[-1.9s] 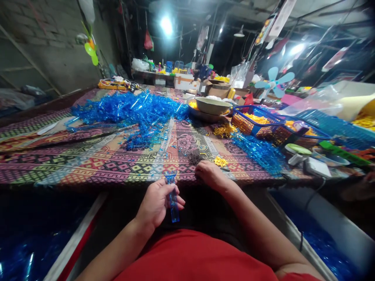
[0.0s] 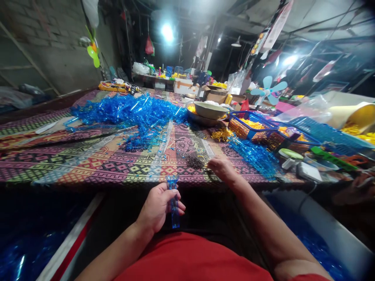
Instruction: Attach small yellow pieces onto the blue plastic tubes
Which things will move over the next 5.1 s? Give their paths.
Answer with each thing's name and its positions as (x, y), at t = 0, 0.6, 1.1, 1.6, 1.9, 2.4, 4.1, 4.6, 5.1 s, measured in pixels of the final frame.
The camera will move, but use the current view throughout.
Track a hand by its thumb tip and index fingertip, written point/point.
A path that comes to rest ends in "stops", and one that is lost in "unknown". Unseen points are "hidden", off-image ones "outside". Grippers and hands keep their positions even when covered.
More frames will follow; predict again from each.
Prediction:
blue plastic tube: (174, 203) (177, 200) (161, 159) (173, 165) stops
blue plastic tube: hidden hidden hidden hidden hidden hidden (112, 165) (156, 196) (171, 204)
small yellow piece: (209, 164) (183, 179) (188, 167) (195, 164) (194, 167) (192, 167) (191, 167) (178, 178) (172, 189)
small bunch of blue plastic tubes: (141, 140) (141, 140) (141, 140) (148, 136) (151, 144) (147, 157) stops
left hand: (179, 190)/(178, 190) (181, 193)/(181, 188) (164, 163)/(166, 162) (146, 136)/(146, 137) (143, 150)/(144, 146) unknown
right hand: (207, 166)/(208, 169) (186, 179)/(185, 181) (190, 168)/(190, 169) (196, 166)/(196, 167) (195, 168)/(196, 168) (194, 168)/(194, 170) (193, 168)/(193, 169) (180, 179)/(180, 179) (179, 186)/(176, 190)

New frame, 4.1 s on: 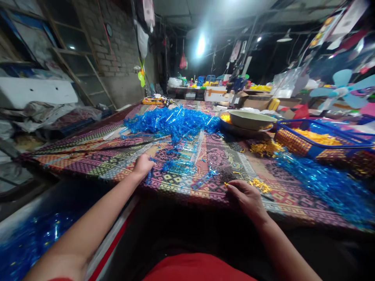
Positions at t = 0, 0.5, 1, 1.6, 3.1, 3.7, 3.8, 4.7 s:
blue plastic tube: (150, 171) (189, 211) (204, 225) (204, 221) (207, 226) (204, 230) (203, 229) (206, 227)
small yellow piece: (226, 184) (212, 197) (206, 207) (205, 207) (209, 206) (207, 206) (207, 205) (206, 202)
left hand: (158, 162)/(158, 161) (198, 203)/(198, 201) (214, 217)/(214, 211) (209, 210)/(210, 217) (210, 209)/(212, 212) (210, 211)/(211, 213) (210, 209)/(211, 214) (210, 207)/(211, 209)
right hand: (228, 186)/(228, 187) (215, 198)/(214, 198) (214, 206)/(210, 209) (214, 213)/(207, 211) (215, 206)/(210, 205) (212, 210)/(208, 213) (212, 209)/(208, 209) (212, 205)/(209, 209)

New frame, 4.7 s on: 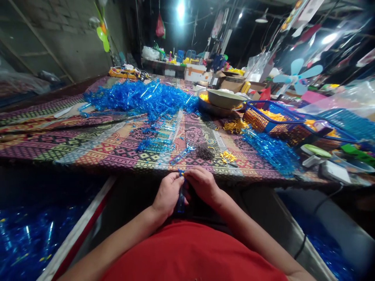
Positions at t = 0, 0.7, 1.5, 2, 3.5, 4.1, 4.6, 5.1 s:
blue plastic tube: (181, 194) (179, 196) (177, 194) (177, 191) (180, 182) (182, 183) stops
small yellow piece: (182, 174) (180, 177) (182, 177) (182, 173) (183, 178) (186, 179) stops
small dark metal spring: hidden hidden (203, 163) (200, 160) (185, 176) (187, 178) stops
right hand: (187, 176)/(184, 180) (186, 178)/(181, 181) (205, 163)/(204, 166) (202, 163)/(201, 162) (186, 178)/(187, 181) (188, 179)/(189, 180) (189, 182)/(189, 181) (192, 183)/(188, 185)

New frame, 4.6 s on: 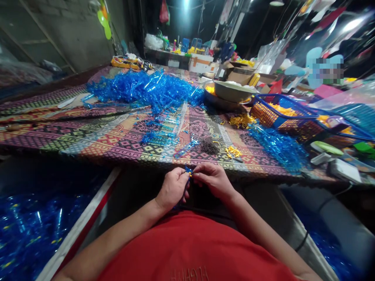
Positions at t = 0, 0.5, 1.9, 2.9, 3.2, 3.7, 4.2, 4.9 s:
blue plastic tube: (187, 178) (187, 178) (184, 187) (183, 196) (183, 196) (181, 194) (182, 187) (176, 181)
small yellow piece: (190, 175) (190, 174) (189, 178) (193, 183) (193, 183) (190, 178) (186, 173) (181, 163)
small dark metal spring: (192, 173) (192, 173) (191, 176) (194, 179) (194, 179) (200, 168) (193, 171) (191, 177)
left hand: (190, 173)/(190, 180) (189, 173)/(190, 179) (189, 176)/(190, 183) (193, 179)/(192, 185) (193, 180)/(192, 186) (188, 175)/(188, 182) (185, 172)/(187, 178) (178, 161)/(181, 167)
right hand: (194, 175)/(194, 174) (197, 176)/(193, 179) (192, 176)/(192, 179) (197, 178)/(195, 180) (197, 178)/(195, 180) (201, 169)/(201, 174) (199, 172)/(199, 177) (193, 176)/(193, 180)

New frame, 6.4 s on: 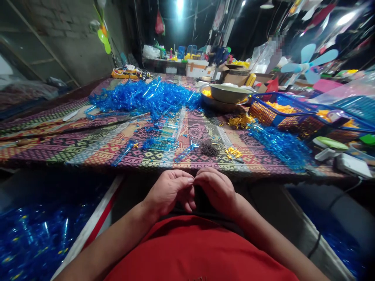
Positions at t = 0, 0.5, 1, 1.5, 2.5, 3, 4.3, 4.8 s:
left hand: (195, 180)/(197, 185) (192, 179)/(195, 184) (191, 179)/(195, 179) (191, 182)/(196, 186) (187, 183)/(190, 190) (190, 182)/(191, 188) (146, 189)/(147, 194) unknown
right hand: (202, 183)/(194, 184) (199, 181)/(193, 181) (198, 180)/(195, 183) (196, 179)/(197, 186) (193, 184)/(190, 185) (195, 179)/(195, 186) (191, 181)/(190, 180) (217, 152)/(217, 151)

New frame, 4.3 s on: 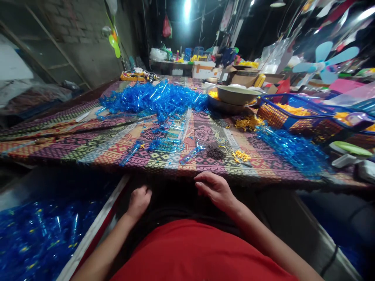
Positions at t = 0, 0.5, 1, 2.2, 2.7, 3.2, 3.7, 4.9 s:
blue plastic tube: (131, 154) (131, 154) (131, 154) (126, 171) (124, 185) (152, 191) (155, 191) (188, 187)
small yellow piece: (142, 146) (142, 146) (142, 146) (142, 146) (156, 153) (172, 161) hidden (190, 173)
right hand: (197, 184)/(195, 182) (224, 155)/(223, 154) (220, 145)/(218, 145) (149, 144)/(152, 148) (147, 150)/(147, 155) (172, 159)/(178, 161) (169, 161)/(172, 165) (197, 179)/(190, 177)

